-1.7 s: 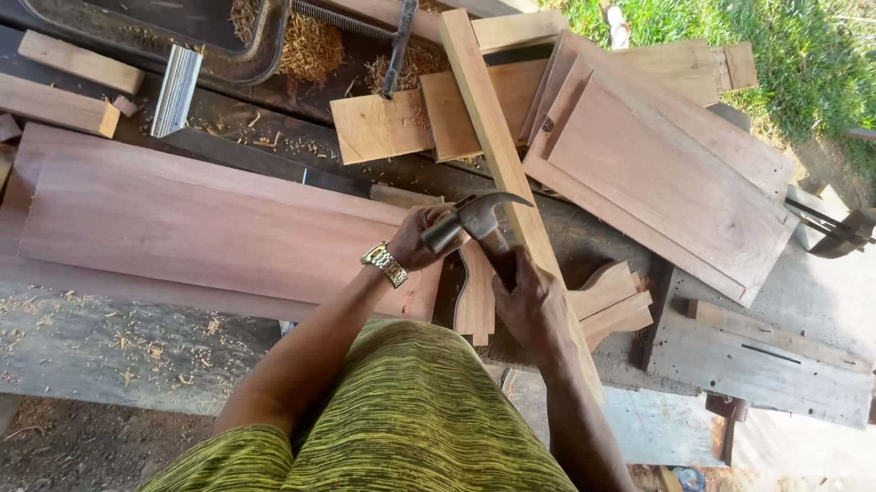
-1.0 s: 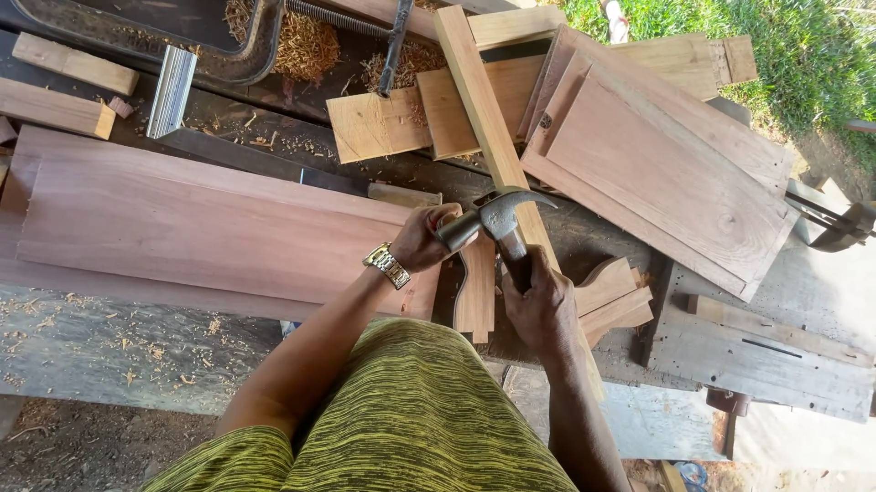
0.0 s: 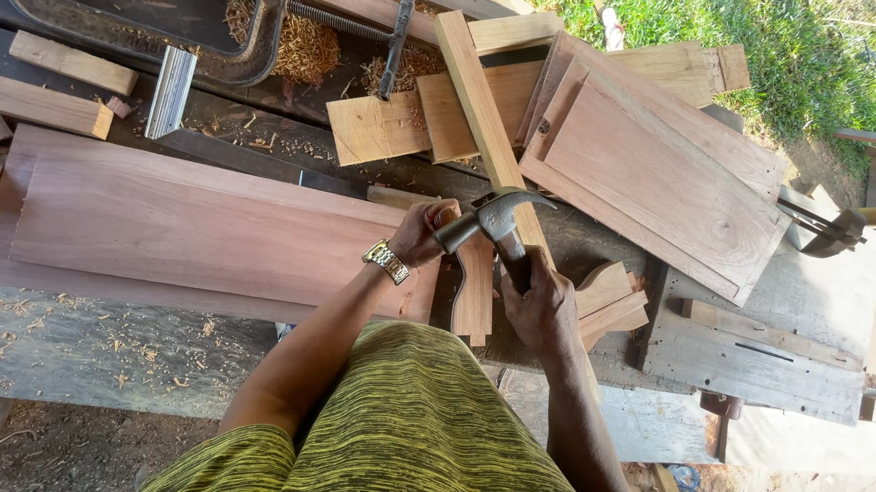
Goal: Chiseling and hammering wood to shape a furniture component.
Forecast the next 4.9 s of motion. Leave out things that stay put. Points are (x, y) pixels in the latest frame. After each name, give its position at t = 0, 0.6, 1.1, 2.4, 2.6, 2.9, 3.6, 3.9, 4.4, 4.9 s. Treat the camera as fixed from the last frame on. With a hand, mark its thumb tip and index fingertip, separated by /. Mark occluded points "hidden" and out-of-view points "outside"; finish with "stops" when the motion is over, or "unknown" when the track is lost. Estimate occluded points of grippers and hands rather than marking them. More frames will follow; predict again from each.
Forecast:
claw hammer: (511, 249) (513, 246) (511, 245) (485, 251) (500, 249) (504, 252) (511, 269) (486, 257) (508, 320) (507, 340)
narrow chisel with dark red handle: (443, 217) (443, 215) (441, 215) hidden hidden (439, 222) (439, 235) (385, 246) (299, 265) (317, 399)
left hand: (469, 231)/(449, 231) (468, 228)/(445, 228) (466, 228)/(446, 229) (463, 249)/(454, 237) (470, 240)/(459, 230) (471, 238)/(446, 236) (455, 236)/(447, 240) (462, 249)/(454, 239) (359, 247)/(340, 230) (371, 380)/(363, 356)
right hand: (506, 275)/(520, 257) (508, 271)/(522, 250) (507, 269)/(520, 248) (487, 281)/(503, 254) (495, 277)/(514, 256) (498, 279)/(516, 259) (496, 276)/(512, 255) (488, 288)/(501, 272) (492, 339)/(511, 339) (490, 348)/(510, 344)

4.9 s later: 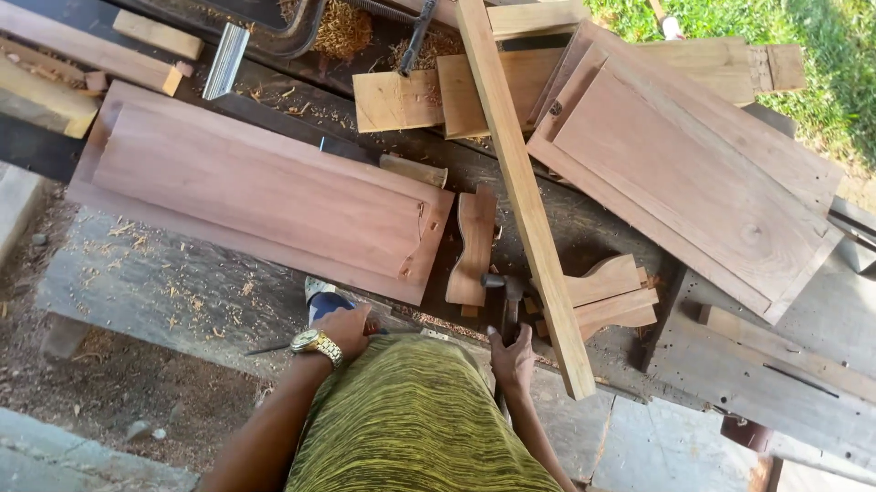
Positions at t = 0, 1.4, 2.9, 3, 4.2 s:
claw hammer: (509, 325) (497, 337) (504, 342) (505, 342) (496, 351)
narrow chisel with dark red handle: (312, 340) (347, 428) (327, 400) (323, 385) (328, 129)
left hand: (365, 333)/(363, 312) (375, 435)/(369, 413) (362, 401)/(357, 367) (355, 384)/(355, 352) (338, 133)/(359, 122)
right hand: (490, 329)/(513, 331) (483, 332)/(522, 315) (489, 342)/(528, 323) (489, 340)/(525, 324) (478, 351)/(483, 357)

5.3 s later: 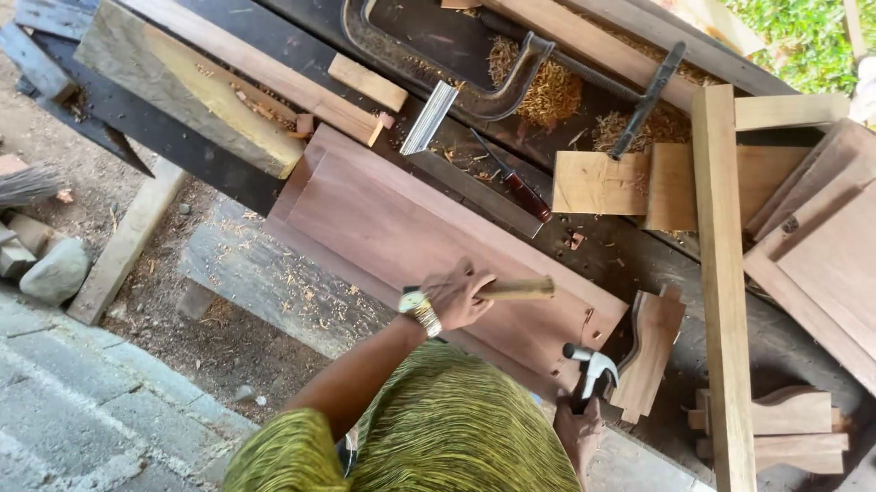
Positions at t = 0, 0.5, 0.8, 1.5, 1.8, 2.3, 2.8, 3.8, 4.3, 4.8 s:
claw hammer: (582, 392) (587, 446) outside outside outside outside outside outside outside outside
wide chisel with light wooden handle: (486, 290) (555, 327) (642, 393) (671, 420) (669, 416) (672, 424) (669, 414) (670, 412) (667, 414) (667, 429)
left hand: (491, 303)/(490, 281) (576, 344)/(576, 320) (666, 419)/(678, 407) (708, 454)/(709, 432) (711, 444)/(704, 426) (707, 447)/(720, 432) (709, 431)/(713, 414) (705, 446)/(712, 416) (707, 446)/(707, 416) (703, 462)/(705, 438)
right hand: (566, 394)/(578, 401) (566, 436)/(571, 442) (622, 491)/outside outside outside outside outside outside/(744, 485) outside/(740, 486) outside

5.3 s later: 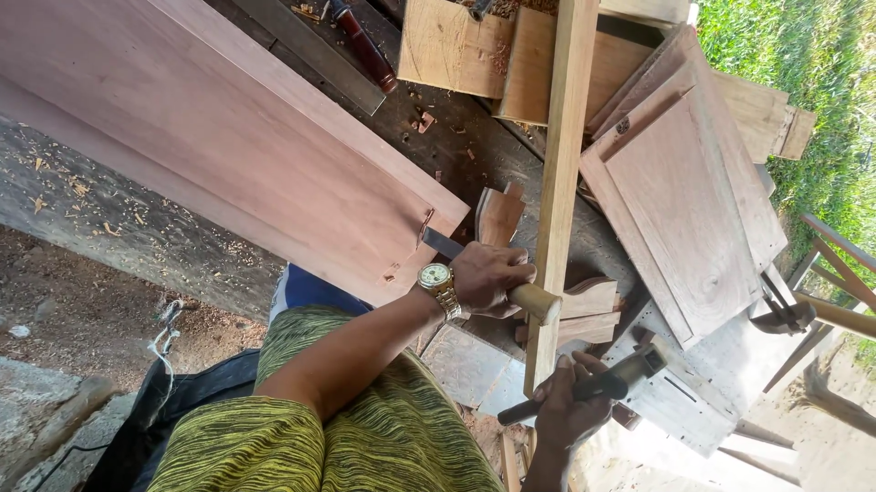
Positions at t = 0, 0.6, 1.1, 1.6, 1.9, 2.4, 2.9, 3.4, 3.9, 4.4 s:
claw hammer: (591, 387) (626, 406) (678, 432) (618, 386) (531, 345) (527, 372) (520, 398) (521, 388) (528, 391) (525, 376)
wide chisel with light wooden handle: (493, 276) (495, 270) (493, 268) (489, 268) (474, 267) (424, 219) (325, 270) (453, 239) (454, 236) (444, 236)
left hand: (517, 309)/(528, 279) (519, 303)/(529, 269) (518, 298)/(525, 269) (511, 297)/(523, 267) (498, 294)/(499, 272) (440, 229)/(450, 217) (375, 291)/(370, 259) (482, 272)/(476, 247) (481, 271)/(473, 247) (466, 266)/(465, 246)
right hand: (565, 359)/(573, 354) (581, 361)/(598, 361) (610, 371)/(622, 376) (577, 350)/(581, 351) (518, 336)/(528, 331) (516, 357)/(527, 357) (506, 383)/(519, 379) (508, 373)/(517, 377) (513, 375)/(521, 382) (505, 362)/(516, 358)

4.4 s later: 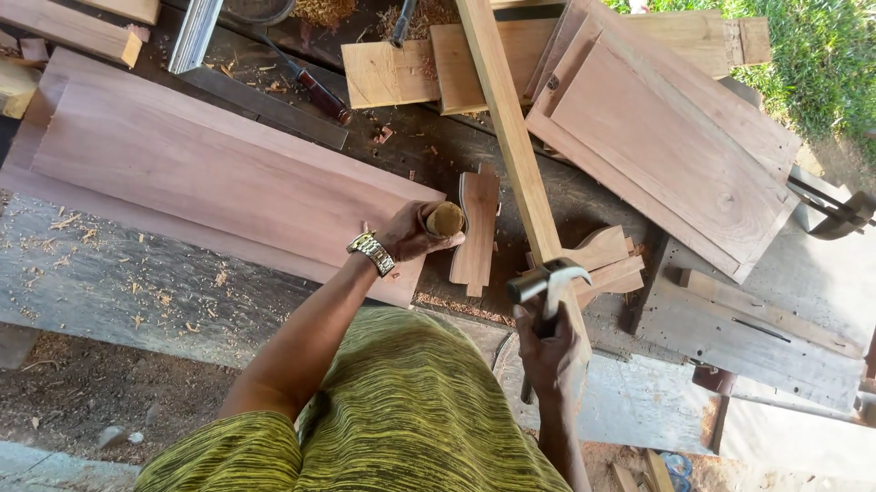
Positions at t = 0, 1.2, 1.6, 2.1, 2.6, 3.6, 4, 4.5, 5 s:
claw hammer: (546, 317) (470, 258) (573, 339) (490, 278) (515, 297) (523, 288) (527, 284) (528, 282) (523, 274)
left hand: (461, 241)/(456, 226) (451, 245)/(456, 221) (447, 217)/(445, 219) (453, 252)/(458, 238) (467, 245)/(461, 233) (463, 240)/(454, 230) stops
right hand: (523, 310)/(533, 305) (471, 292)/(486, 245) (483, 291)/(510, 252) (476, 294)/(494, 281) (491, 293)/(507, 297) (498, 288)/(514, 289) (501, 288)/(519, 285) (501, 283)/(520, 279) (493, 276)/(513, 269)

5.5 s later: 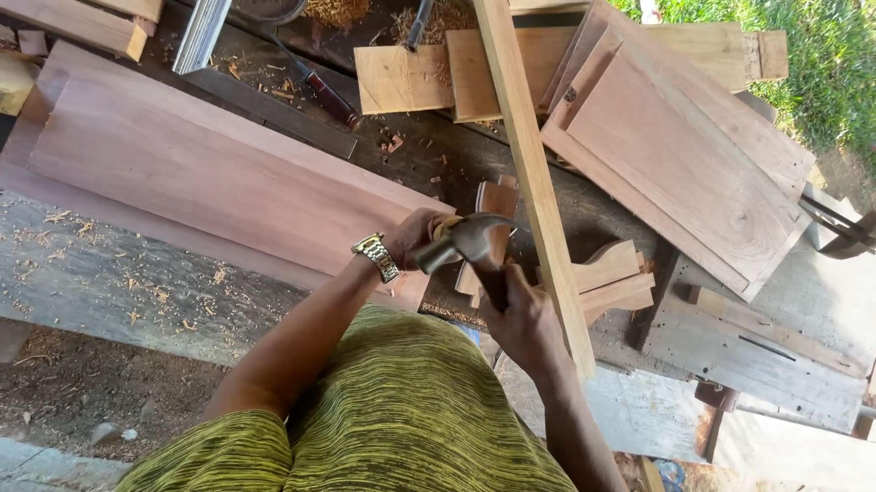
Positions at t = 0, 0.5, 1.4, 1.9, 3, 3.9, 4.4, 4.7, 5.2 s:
claw hammer: (486, 269) (532, 280) (495, 271) (544, 285) (506, 310) (501, 321) (537, 325) stops
wide chisel with light wooden handle: (439, 230) (443, 237) (451, 267) (460, 220) (435, 229) (445, 207) (472, 222) (475, 228) (480, 237)
left hand: (459, 258)/(468, 239) (465, 256)/(459, 248) (460, 289)/(469, 259) (481, 247)/(478, 236) (450, 248)/(457, 239) (454, 222)/(471, 207) (488, 251)/(484, 234) (495, 260)/(490, 245) (499, 269)/(493, 251)
right hand: (487, 290)/(502, 284) (498, 292)/(512, 278) (492, 296)/(507, 288) (522, 296)/(535, 288) (500, 332)/(516, 322) (491, 332)/(505, 330) (515, 330)/(531, 335) (509, 329)/(527, 334) (512, 333)/(529, 340)

